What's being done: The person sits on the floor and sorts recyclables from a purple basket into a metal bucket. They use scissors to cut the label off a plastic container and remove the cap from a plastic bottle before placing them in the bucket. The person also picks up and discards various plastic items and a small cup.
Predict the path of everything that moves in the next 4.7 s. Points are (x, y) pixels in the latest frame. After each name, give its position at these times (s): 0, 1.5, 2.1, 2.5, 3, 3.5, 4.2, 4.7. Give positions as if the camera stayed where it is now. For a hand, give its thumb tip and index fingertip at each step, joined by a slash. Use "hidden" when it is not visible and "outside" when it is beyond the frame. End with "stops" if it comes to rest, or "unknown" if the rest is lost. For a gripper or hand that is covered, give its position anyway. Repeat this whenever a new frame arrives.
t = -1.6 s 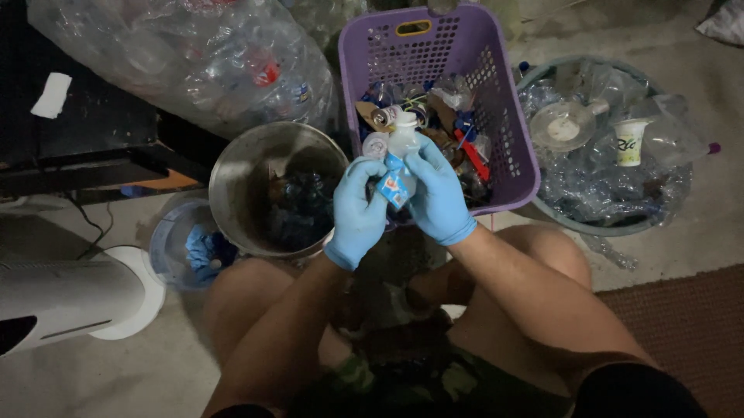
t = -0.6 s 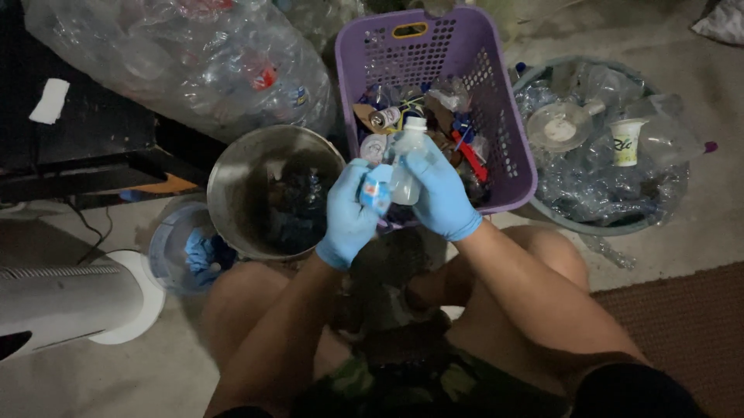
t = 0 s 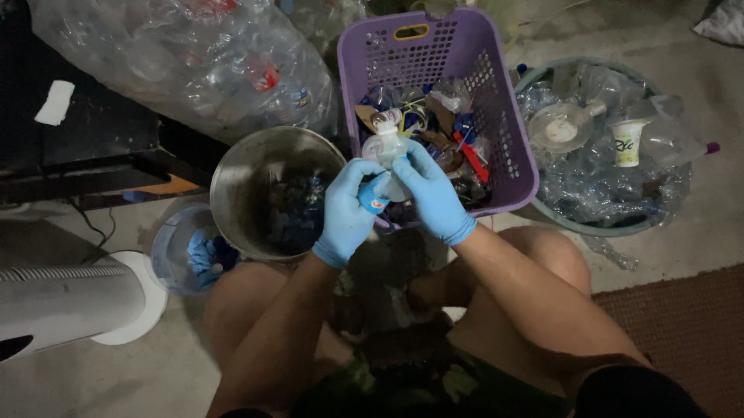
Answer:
blue bottle label: (374, 196) (384, 193) (374, 193) (373, 195) (377, 192) (388, 199) stops
left hand: (391, 178)/(383, 173) (389, 181)/(377, 171) (385, 172)/(373, 166) (388, 177)/(377, 170) (381, 172)/(374, 167) (385, 170)/(378, 169) (373, 165)/(367, 167) (378, 172)/(376, 172)

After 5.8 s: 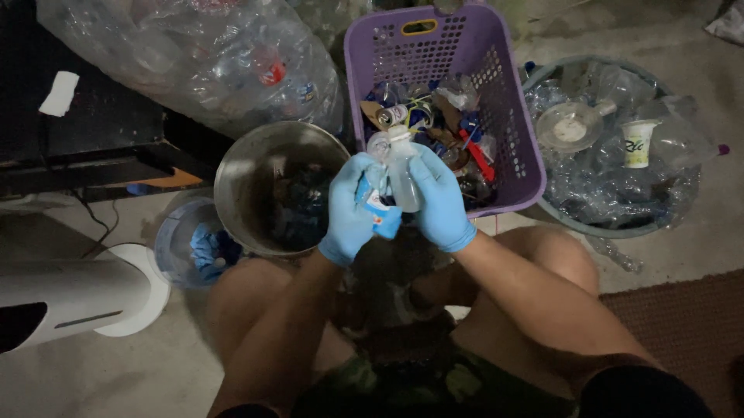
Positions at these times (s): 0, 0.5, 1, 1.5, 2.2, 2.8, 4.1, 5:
small translucent plastic bottle: (403, 171) (403, 164) (404, 161) (400, 168) (381, 141) (317, 181) (385, 148) (643, 126)
blue bottle label: (380, 210) (372, 186) (370, 175) (369, 184) (281, 180) hidden hidden hidden
left hand: (376, 160)/(373, 184) (360, 155)/(367, 161) (352, 149)/(361, 156) (374, 157)/(373, 156) (286, 180)/(277, 184) (283, 161)/(307, 131) (398, 139)/(391, 134) (347, 161)/(309, 161)
right hand: (410, 159)/(400, 145) (408, 153)/(401, 143) (414, 145)/(405, 139) (403, 156)/(395, 145) (377, 132)/(371, 125) (319, 212)/(306, 209) (387, 164)/(393, 154) (639, 140)/(655, 137)

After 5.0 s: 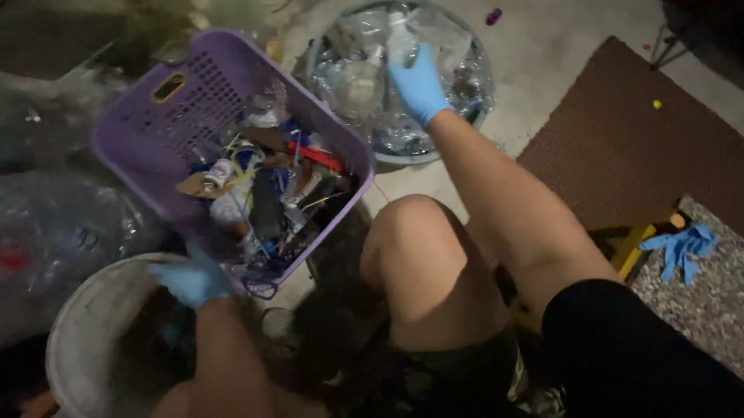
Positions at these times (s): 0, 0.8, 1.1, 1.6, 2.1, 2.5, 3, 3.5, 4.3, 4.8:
small translucent plastic bottle: (401, 43) (467, 92) stops
clear plastic cup: hidden hidden hidden hidden hidden hidden hidden (227, 136) (235, 198) (203, 206)
left hand: (190, 243)/(152, 270) (184, 240)/(162, 257) (184, 242)/(164, 254) (188, 247)/(162, 255) (196, 243)/(166, 258) (187, 249)/(166, 257) (182, 248)/(169, 255) (188, 248)/(175, 257) (222, 217)/(199, 194) (183, 230)/(182, 228)
right hand: (392, 66)/(407, 52) (485, 89)/(481, 95) (486, 99)/(484, 93) (432, 71)/(443, 43) (303, 168)/(305, 159) (259, 155)/(256, 151) (238, 147)/(241, 146) (227, 126)/(234, 122) (244, 183)/(244, 172) (217, 192)/(214, 183)

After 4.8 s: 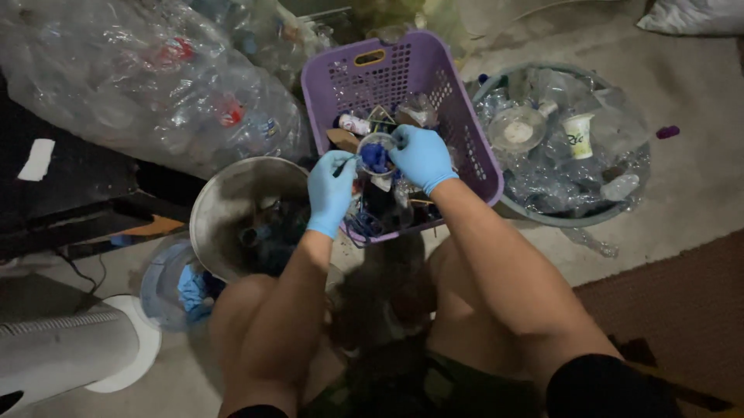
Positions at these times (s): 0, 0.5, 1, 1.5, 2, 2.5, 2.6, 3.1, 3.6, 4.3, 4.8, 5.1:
clear plastic cup: (377, 156) (380, 152) (356, 157) (339, 161) (377, 173) (392, 170) (391, 170) (376, 152) (373, 151) (365, 163) (402, 180) (401, 178)
small blue wrapper scrap: hidden (335, 147) (256, 201) hidden hidden hidden hidden hidden hidden hidden hidden hidden
left hand: (355, 164)/(353, 163) (325, 144)/(322, 139) (256, 194)/(254, 196) (282, 185)/(272, 177) (369, 182)/(365, 155) (387, 175)/(388, 167) (387, 169)/(387, 162) (240, 194)/(235, 195) (164, 288)/(158, 283) (317, 171)/(311, 161) (399, 190)/(400, 184) (397, 194)/(401, 185)
right hand: (394, 151)/(394, 143) (396, 146)/(395, 140) (371, 145)/(372, 141) (355, 148)/(354, 141) (391, 163)/(388, 154) (403, 164)/(401, 158) (404, 162)/(400, 155) (393, 146)/(389, 141) (386, 144)/(383, 141) (380, 154)/(377, 148) (407, 170)/(407, 165) (411, 172)/(409, 167)

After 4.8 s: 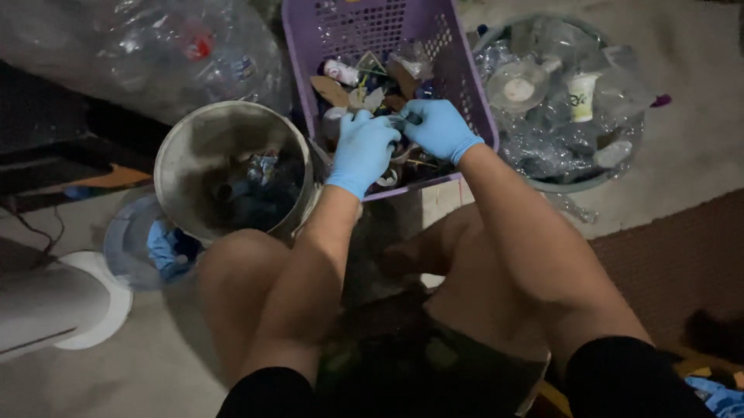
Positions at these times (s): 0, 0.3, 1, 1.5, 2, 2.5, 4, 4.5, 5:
clear plastic cup: (398, 137) (397, 135) (382, 127) (364, 106) (360, 106) (363, 123) (371, 122) (352, 120) (349, 117)
blue bottle cap: hidden hidden hidden hidden hidden (361, 123) (244, 119) hidden hidden
left hand: (394, 149)/(395, 142) (391, 153)/(396, 143) (353, 120)/(355, 107) (138, 207)/(132, 197) (122, 242)/(123, 231) (330, 134)/(327, 121) (244, 123)/(231, 104) (158, 232)/(148, 232) (143, 230)/(146, 224)
right hand: (404, 127)/(404, 121) (407, 129)/(406, 124) (401, 116)/(398, 108) (380, 94)/(378, 89) (376, 91)/(372, 85) (382, 111)/(377, 101) (391, 111)/(386, 103) (368, 105)/(362, 98) (367, 104)/(363, 99)

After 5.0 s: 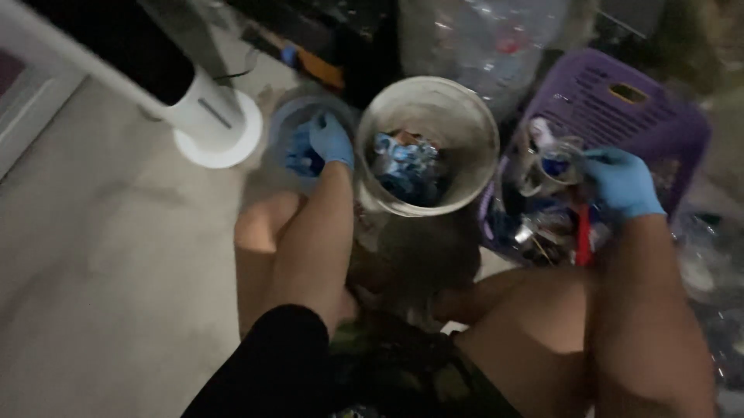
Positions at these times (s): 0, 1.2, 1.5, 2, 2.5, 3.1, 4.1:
clear plastic cup: (558, 164) (582, 199) (568, 179) (562, 172) (563, 165) (562, 174) (577, 182)
blue bottle cap: hidden (588, 179) (496, 110) hidden hidden hidden hidden
left hand: (328, 116)/(330, 113) (584, 180)/(587, 172) (496, 109)/(495, 104) (321, 110)/(321, 111) (299, 103)/(306, 101) (494, 102)/(497, 95) (569, 155)/(568, 152)
right hand: (587, 166)/(582, 160) (604, 203)/(607, 197) (594, 183)/(594, 177) (589, 174)/(585, 168) (592, 165)/(592, 160) (590, 174)/(589, 169) (600, 189)/(602, 183)

